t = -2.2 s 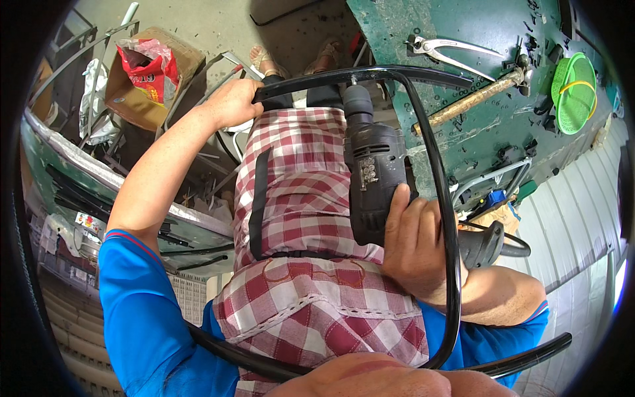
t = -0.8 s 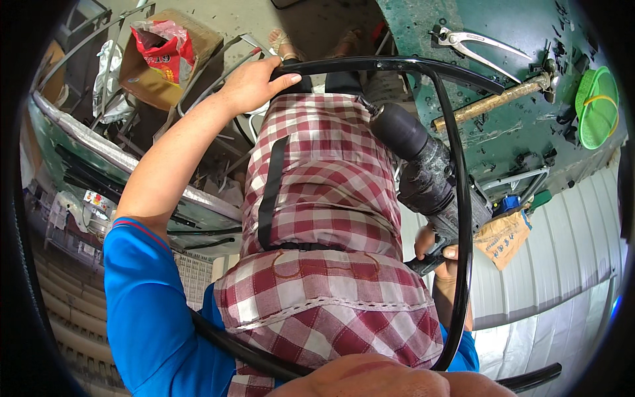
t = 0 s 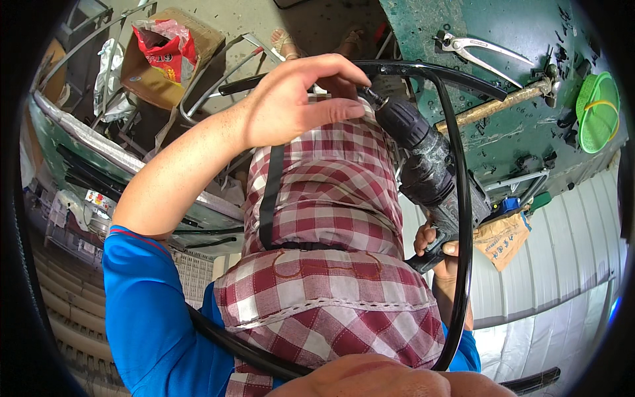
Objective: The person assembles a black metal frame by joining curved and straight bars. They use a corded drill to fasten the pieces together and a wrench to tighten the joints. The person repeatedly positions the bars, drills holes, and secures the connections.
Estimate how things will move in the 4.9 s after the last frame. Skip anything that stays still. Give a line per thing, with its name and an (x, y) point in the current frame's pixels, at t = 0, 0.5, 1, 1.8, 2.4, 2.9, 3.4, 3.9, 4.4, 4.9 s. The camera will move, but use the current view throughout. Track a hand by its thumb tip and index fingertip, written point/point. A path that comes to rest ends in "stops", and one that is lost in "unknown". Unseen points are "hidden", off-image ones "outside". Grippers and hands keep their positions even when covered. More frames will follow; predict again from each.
black metal frame with crossbar: (464, 213) (465, 213) (466, 214) (466, 217) (487, 206) (498, 202) (497, 206) (491, 209) stops
black corded drill: (439, 177) (439, 175) (439, 179) (436, 187) (444, 184) (468, 191) (455, 184) (437, 171) (431, 167) (427, 168)
left hand: (355, 106)/(365, 88) (311, 56)/(312, 38) (288, 59)/(285, 45) (300, 74)/(283, 74) (296, 84)/(273, 89) (296, 76)/(276, 75) stops
right hand: (451, 250)/(432, 230) (453, 251)/(434, 232) (451, 252)/(434, 236) (434, 255)/(430, 236) (429, 256)/(436, 232) (461, 271)/(449, 234) (447, 262)/(444, 232) (423, 239)/(434, 223) (426, 228)/(434, 212) (421, 233)/(436, 210)

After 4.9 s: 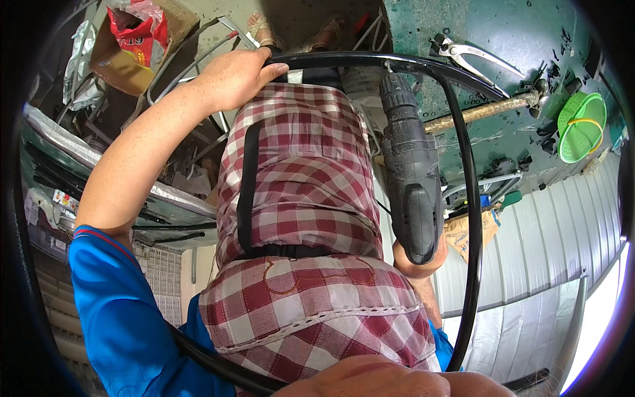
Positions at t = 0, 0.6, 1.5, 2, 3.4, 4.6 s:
black metal frame with crossbar: (474, 212) (478, 215) (469, 218) (465, 224) outside (535, 62)
black corded drill: (412, 169) (397, 179) (388, 185) (406, 180) (485, 166) (485, 166)
left hand: (283, 67)/(260, 65) (285, 68)/(260, 66) (272, 76)/(251, 74) (280, 74)/(256, 72) unknown
right hand: (402, 233)/(419, 211) (421, 232)/(438, 204) (432, 231)/(432, 209) (446, 226)/(448, 196) outside (549, 77)/(526, 52)

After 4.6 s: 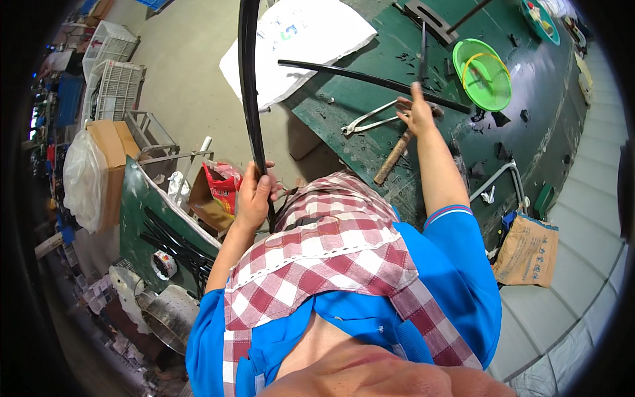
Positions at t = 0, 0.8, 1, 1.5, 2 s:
curved black bar with holes: (249, 84) (287, 75) (286, 84) (248, 107) (256, 112)
black metal frame with crossbar: (415, 91) (389, 97) stops
silver long-handled pincers: (371, 120) (368, 128) (373, 141) (332, 117) (300, 183)
left hand: (262, 171)/(271, 169) (265, 168)/(275, 175) (253, 175)/(266, 182) (222, 200)/(236, 199) (221, 218)/(235, 209)
right hand: (415, 89)/(407, 92) (374, 135)/(373, 132) (378, 141)/(378, 138) (364, 142)/(357, 149) (337, 189)/(340, 187)

